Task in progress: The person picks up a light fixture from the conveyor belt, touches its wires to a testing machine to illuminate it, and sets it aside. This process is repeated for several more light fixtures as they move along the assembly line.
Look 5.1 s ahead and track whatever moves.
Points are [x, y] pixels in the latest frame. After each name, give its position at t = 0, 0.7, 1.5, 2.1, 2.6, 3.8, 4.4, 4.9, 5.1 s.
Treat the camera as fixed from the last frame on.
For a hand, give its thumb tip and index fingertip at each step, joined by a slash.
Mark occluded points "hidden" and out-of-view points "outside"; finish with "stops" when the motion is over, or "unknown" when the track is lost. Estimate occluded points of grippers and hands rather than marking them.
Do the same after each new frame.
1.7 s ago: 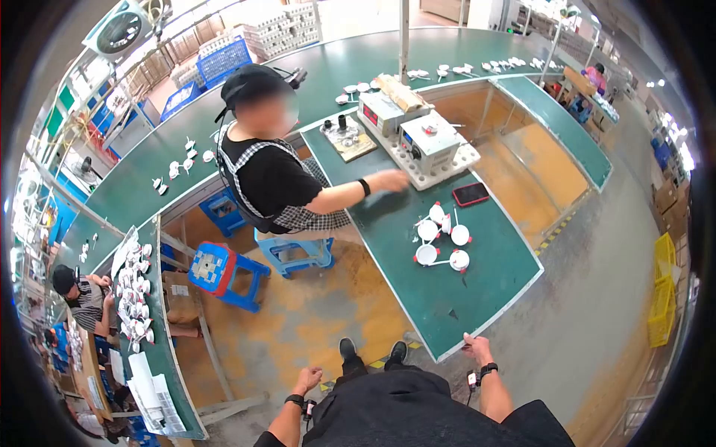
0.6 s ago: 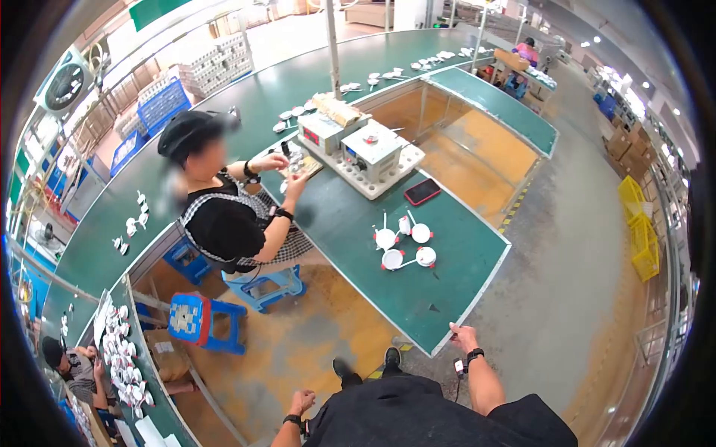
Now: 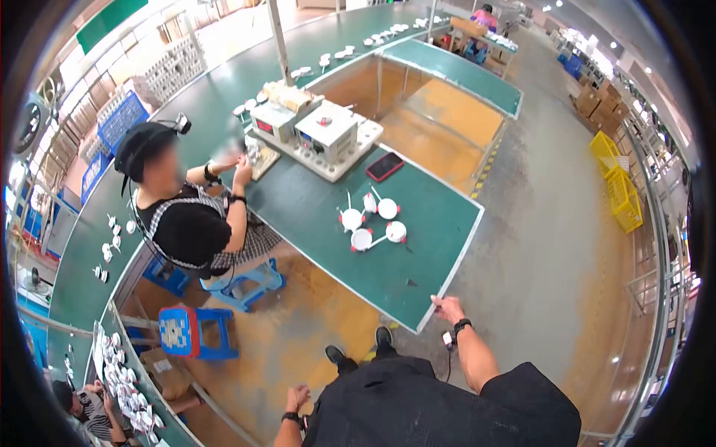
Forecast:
left hand: [307, 387]/[309, 387] [296, 373]/[297, 372] [297, 376]/[299, 375] [283, 357]/[284, 356] [264, 365]/[267, 364] [250, 363]/[254, 363] [251, 365]/[254, 364] [278, 395]/[280, 394] [296, 402]/[298, 400]
right hand: [432, 298]/[435, 303] [432, 367]/[433, 375] [418, 363]/[421, 369] [392, 354]/[395, 356] [357, 357]/[361, 357] [340, 354]/[346, 355] [350, 357]/[354, 359] [388, 366]/[389, 369] [407, 380]/[411, 384]

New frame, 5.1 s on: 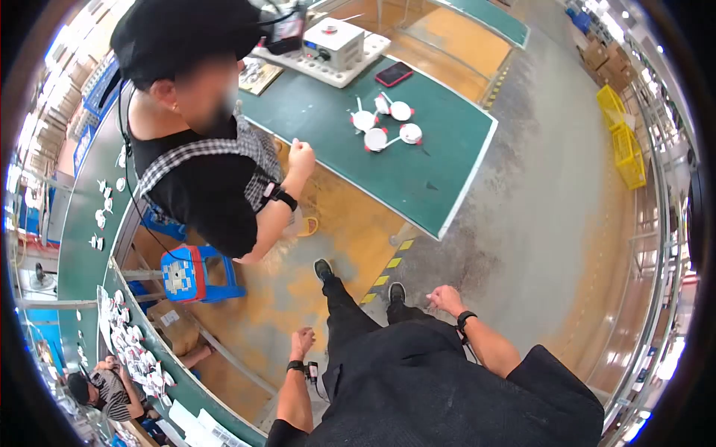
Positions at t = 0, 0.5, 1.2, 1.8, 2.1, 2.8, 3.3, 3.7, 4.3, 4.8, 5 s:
left hand: [311, 330]/[313, 329] [334, 343]/[335, 341] [347, 357]/[344, 354] [381, 357]/[380, 354] [384, 321]/[377, 311] [386, 247]/[375, 236] [332, 230]/[324, 229] [248, 201]/[248, 205] [185, 112]/[182, 108] [181, 97]/[181, 90] [213, 60]/[217, 46]
right hand: [429, 296]/[434, 300] [459, 304]/[459, 313] [442, 298]/[444, 304] [455, 278]/[458, 284] [459, 248]/[460, 254] [458, 216]/[458, 219] [445, 212]/[444, 217] [373, 162]/[375, 168] [235, 97]/[239, 101] [251, 85]/[256, 89] [233, 89]/[238, 93]

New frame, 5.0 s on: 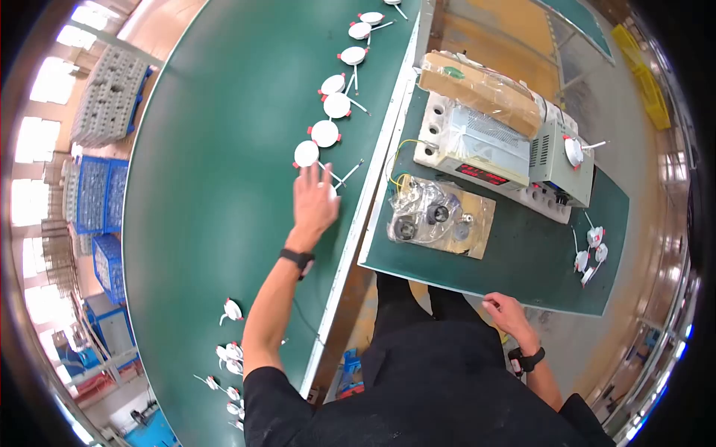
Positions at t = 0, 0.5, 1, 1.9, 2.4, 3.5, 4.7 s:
bunch of white round light fixtures: [323, 136] [332, 110] [313, 132] [290, 164] [303, 194] [308, 163] [323, 181]
left hand: [334, 198]/[325, 165] [337, 136]/[344, 99] [338, 105]/[336, 98] [286, 164]/[293, 155] [317, 183]/[306, 181] [312, 142]/[310, 143] [306, 170]/[303, 140]
right hand: [486, 304]/[487, 300] [462, 317]/[464, 312] [444, 324]/[448, 321] [441, 315]/[444, 312] [434, 317]/[436, 314] [439, 328]/[436, 328] [440, 343]/[437, 344]

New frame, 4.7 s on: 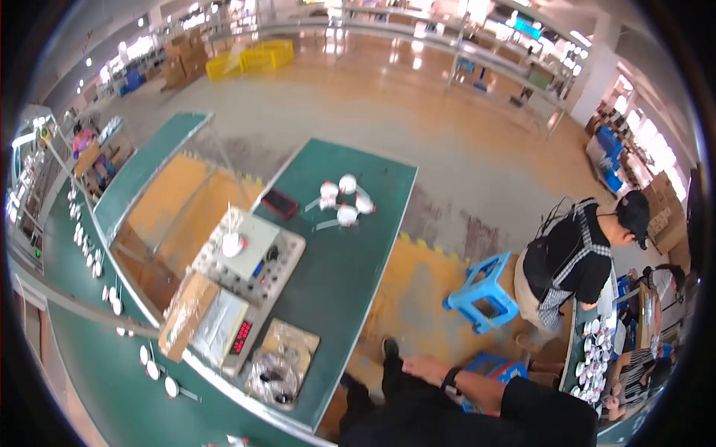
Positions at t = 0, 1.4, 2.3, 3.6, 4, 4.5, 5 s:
bunch of white round light fixtures: [236, 441] [327, 232] [335, 218] [325, 231] stops
left hand: outside/[204, 443] [310, 205]/[313, 215] [343, 208]/[329, 208] [377, 325]/[370, 318] [378, 386]/[373, 383] [379, 371]/[375, 370] [386, 370]/[374, 365]
right hand: [403, 371]/[408, 370] [474, 336]/[471, 343] [472, 347]/[475, 352] [479, 339]/[479, 343] [463, 345]/[464, 346] [481, 397]/[484, 401] [489, 375]/[493, 373]

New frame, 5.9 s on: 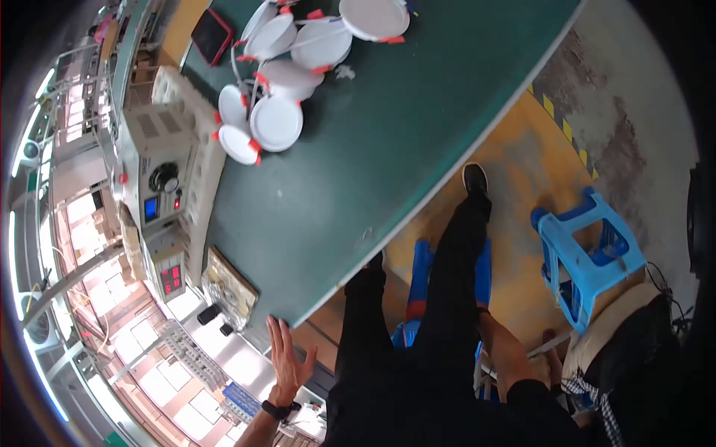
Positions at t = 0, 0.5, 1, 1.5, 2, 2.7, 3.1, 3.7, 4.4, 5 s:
blue stool with red-rimmed seat: [431, 307] [434, 268] [519, 261] hidden hidden hidden hidden hidden hidden hidden
white round light fixture with red clips: [180, 279] [180, 279] [180, 279] [180, 279] [232, 399] [286, 401] [266, 387] [291, 373] [284, 361] [259, 337]
left hand: [313, 348]/[281, 320] [306, 344]/[276, 323] [218, 346]/[219, 342] [201, 293]/[200, 291] [227, 397]/[225, 392] [242, 389]/[248, 383] [233, 383]/[239, 379] [272, 372]/[264, 353] [286, 374]/[273, 347] [254, 348]/[249, 322]
right hand: [454, 288]/[462, 291] [462, 265]/[472, 261] [492, 261]/[493, 251] [346, 395]/[349, 378] [279, 422]/[261, 416] [265, 391]/[269, 383] [250, 386]/[258, 381] [247, 371]/[255, 364] [250, 350]/[254, 343] [230, 322]/[238, 319]

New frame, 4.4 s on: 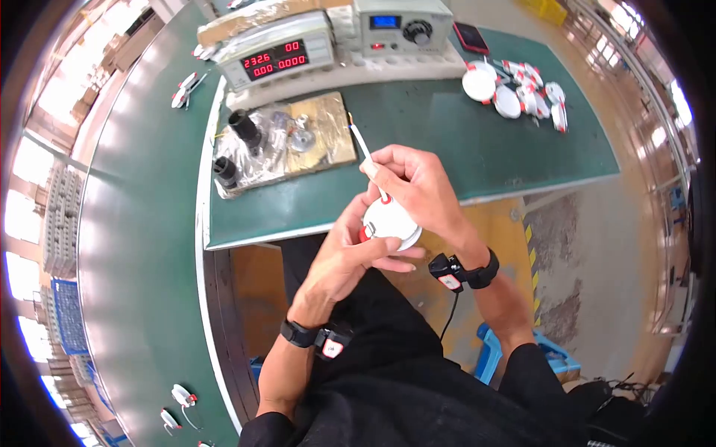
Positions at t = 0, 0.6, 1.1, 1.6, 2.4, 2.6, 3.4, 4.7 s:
white round light fixture with red clips: [392, 223] [337, 198] [338, 196] [339, 199] [339, 194] stops
left hand: [395, 237]/[392, 196] [323, 190]/[331, 167] [334, 188]/[338, 168] [311, 178]/[334, 160] [326, 181]/[336, 164] [329, 180]/[339, 165] [336, 176]/[342, 161] [338, 182]/[343, 163]
right hand: [369, 170]/[365, 174] [300, 147]/[306, 158] [312, 150]/[315, 158] stops

